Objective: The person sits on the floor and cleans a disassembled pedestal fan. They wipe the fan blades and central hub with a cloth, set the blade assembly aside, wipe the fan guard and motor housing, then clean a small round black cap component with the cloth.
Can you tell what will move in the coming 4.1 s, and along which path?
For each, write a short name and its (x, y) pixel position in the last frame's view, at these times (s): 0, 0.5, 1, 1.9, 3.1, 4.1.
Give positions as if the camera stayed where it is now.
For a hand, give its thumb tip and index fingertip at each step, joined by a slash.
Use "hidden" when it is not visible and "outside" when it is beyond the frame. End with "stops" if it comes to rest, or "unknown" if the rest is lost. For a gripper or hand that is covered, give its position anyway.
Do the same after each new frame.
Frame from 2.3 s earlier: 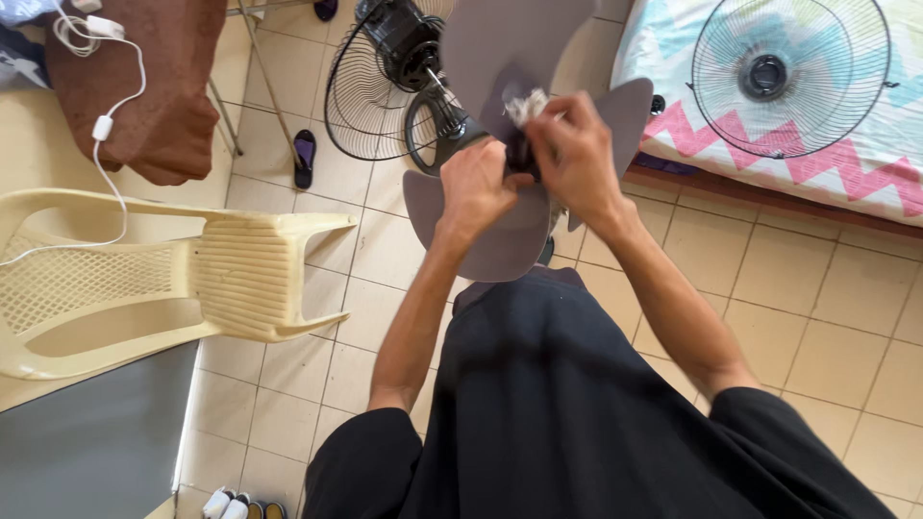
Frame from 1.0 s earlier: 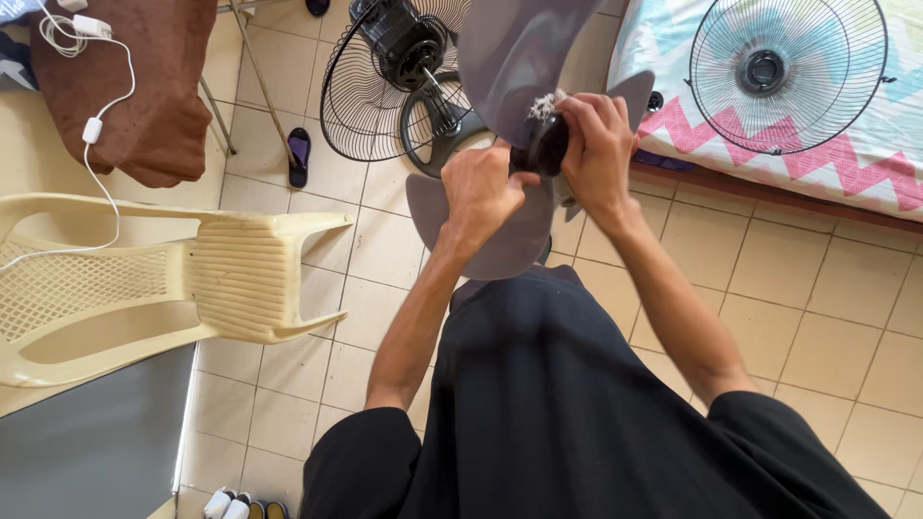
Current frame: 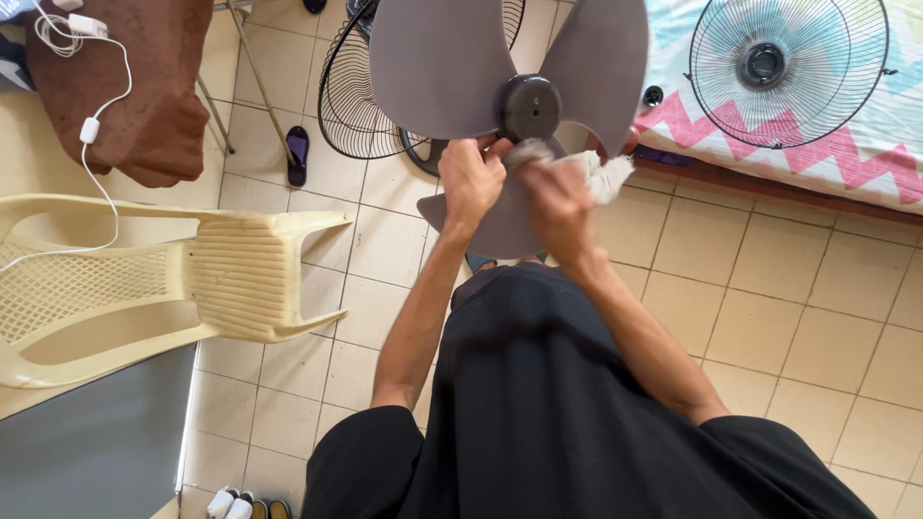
gray three-blade fan propeller: (528, 110) (539, 120) (550, 121) (551, 157) (539, 162) (534, 213)
beige cleaning cloth: (594, 173) (573, 143) (594, 180) (558, 151) (534, 95) (512, 172)
left hand: (502, 147)/(498, 145) (511, 150)/(507, 145) (507, 181)/(512, 153) (530, 143)/(519, 151) (539, 175)/(529, 145) (524, 223)/(535, 164)
right hand: (533, 183)/(523, 166) (562, 170)/(566, 155) (524, 183)/(512, 162) (576, 178)/(565, 168) (553, 120)/(553, 97) (560, 188)/(530, 180)

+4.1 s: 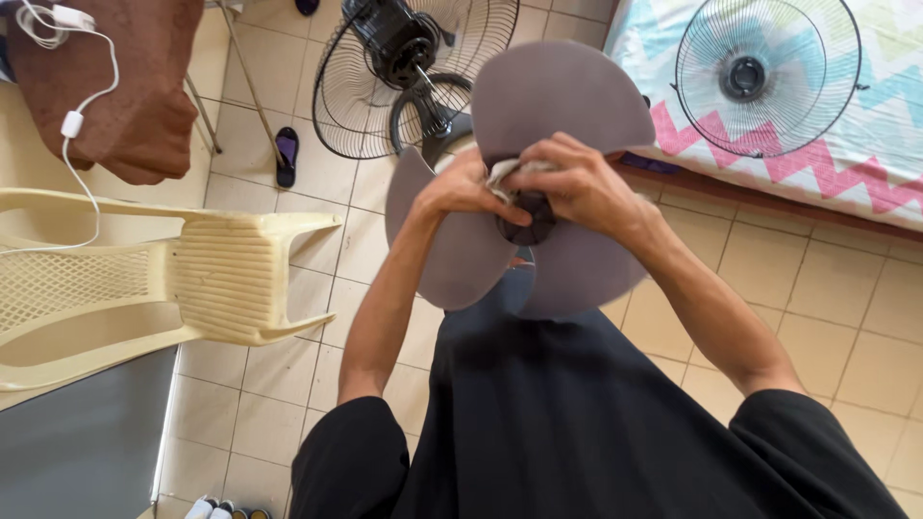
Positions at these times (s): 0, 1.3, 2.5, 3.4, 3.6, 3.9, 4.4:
gray three-blade fan propeller: (528, 215) (546, 230) (541, 232) (539, 231) (533, 228) (531, 226) (511, 221)
beige cleaning cloth: (508, 174) (574, 134) (571, 136) (552, 91) (583, 130) (594, 109) (592, 125)
left hand: (518, 225)/(529, 167) (544, 239)/(544, 188) (544, 240)/(532, 190) (551, 239)/(537, 183) (542, 238)/(529, 176) (541, 234)/(532, 173) (522, 226)/(507, 164)
right hand: (554, 191)/(526, 182) (555, 135)/(531, 92) (542, 132)/(513, 108) (560, 93)/(559, 75) (598, 95)/(602, 77) (601, 91)/(603, 78) (595, 118)/(601, 111)

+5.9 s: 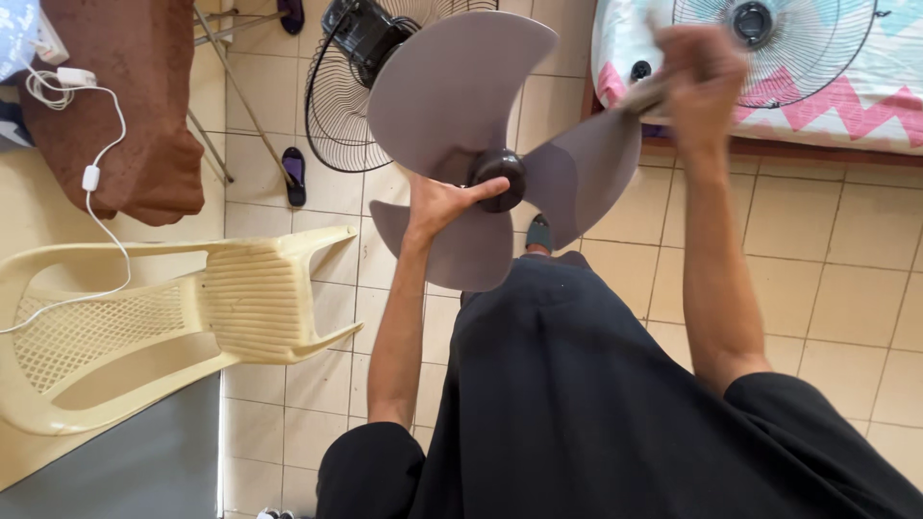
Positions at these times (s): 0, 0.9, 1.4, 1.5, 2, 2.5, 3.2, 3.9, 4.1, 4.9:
gray three-blade fan propeller: (498, 179) (508, 156) (509, 167) (507, 169) (503, 165) (510, 152) (536, 196) (534, 199) (543, 203) (541, 205)
beige cleaning cloth: (646, 89) (569, 83) (536, 79) (526, 102) (605, 59) (633, 61) (584, 46) (563, 144) (534, 147) (538, 131)
left hand: (504, 182)/(471, 144) (498, 152)/(482, 139) (498, 160)/(483, 147) (497, 159)/(478, 142) (498, 159)/(480, 144) (485, 190)/(470, 188) (558, 186)/(514, 171) (550, 222)/(505, 183) (561, 222)/(527, 183) (559, 221)/(514, 197)
right hand: (676, 42)/(663, 42) (584, 116)/(556, 82) (561, 128)/(521, 96) (552, 139)/(515, 104) (581, 29)/(599, 25) (602, 35)/(618, 33) (585, 80)/(589, 50) (574, 179)/(550, 160) (561, 175)/(540, 162) (567, 144)/(538, 139)

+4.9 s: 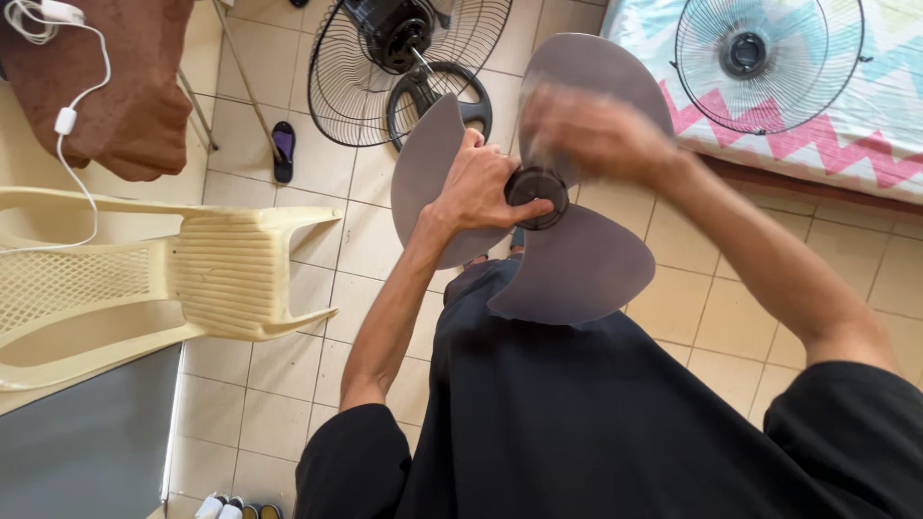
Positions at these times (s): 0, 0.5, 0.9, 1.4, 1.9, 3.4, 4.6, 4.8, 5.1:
gray three-blade fan propeller: (535, 198) (547, 196) (547, 190) (544, 196) (554, 199) (532, 180) (527, 184) (528, 180) (538, 184)
beige cleaning cloth: (541, 123) (566, 67) (513, 123) (569, 127) (594, 60) (575, 84) (594, 121) (640, 99) (579, 128)
left hand: (551, 214)/(509, 187) (560, 211)/(532, 177) (562, 210)/(521, 181) (563, 213)/(517, 186) (572, 213)/(523, 186) (554, 182)/(509, 168) (547, 188)/(503, 171) (545, 182)/(501, 165) (559, 187)/(514, 173)
right hand: (567, 139)/(540, 130) (571, 111)/(557, 84) (561, 124)/(525, 115) (552, 181)/(526, 150) (590, 19)/(603, 25) (568, 129)/(586, 75) (586, 138)/(609, 93) (644, 101)/(680, 70) (581, 127)/(611, 98)

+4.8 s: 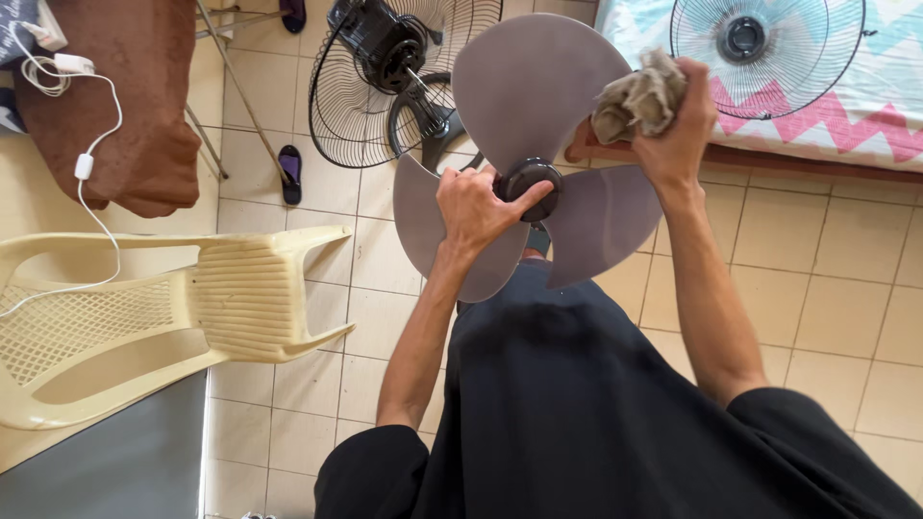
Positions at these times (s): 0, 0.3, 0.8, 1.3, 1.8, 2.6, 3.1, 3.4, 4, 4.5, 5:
gray three-blade fan propeller: (531, 189) (541, 192) (541, 198) (514, 148) (522, 148) (519, 185) (535, 197) (533, 198) (551, 209) (552, 209) (536, 211)
beige cleaning cloth: (637, 98) (577, 133) (581, 93) (653, 70) (659, 98) (577, 138) (624, 77) (589, 123) (557, 161) (558, 151) (582, 186)
left hand: (548, 190)/(503, 176) (562, 194)/(516, 183) (563, 200)/(512, 193) (527, 146)/(479, 163) (523, 161)/(488, 182) (544, 188)/(500, 164) (563, 214)/(510, 171) (560, 215)/(508, 176) (572, 236)/(524, 188) (580, 233)/(543, 176) (558, 229)/(504, 196)
right hand: (641, 99)/(675, 67) (580, 131)/(607, 102) (569, 92)/(595, 59) (625, 83)/(659, 43) (640, 79)/(676, 76) (593, 169)/(576, 131) (612, 118)/(589, 88) (609, 147)/(578, 129) (580, 204)/(550, 178) (575, 193)/(550, 170) (613, 227)/(575, 217)

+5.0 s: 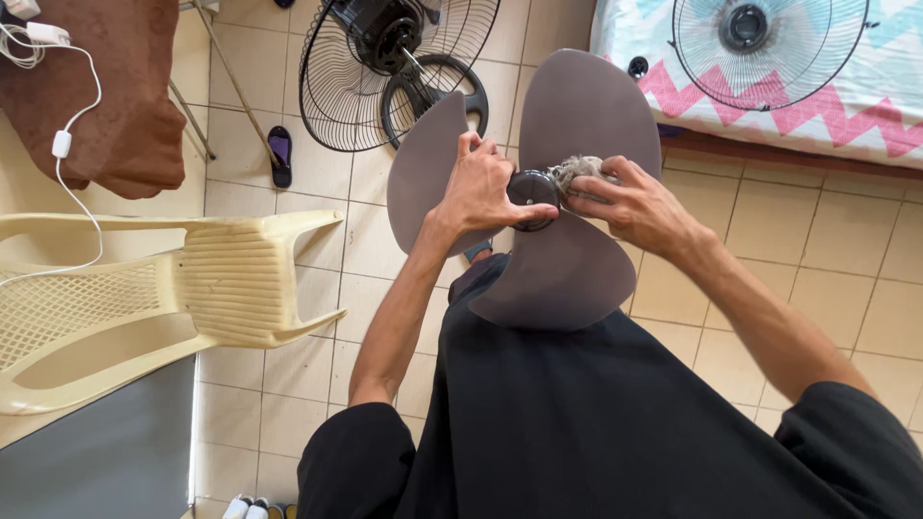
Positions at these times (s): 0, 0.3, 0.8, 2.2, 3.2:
beige cleaning cloth: (580, 174) (630, 103) (550, 88) (560, 52) (641, 172)
left hand: (554, 218)/(500, 183) (557, 217)/(502, 176) (566, 216)/(514, 174) (568, 210)/(532, 160) (556, 205)/(496, 167)
right hand: (609, 216)/(571, 206) (628, 142)/(594, 120) (583, 108)/(549, 89) (517, 143)/(533, 129) (664, 100)/(638, 129)

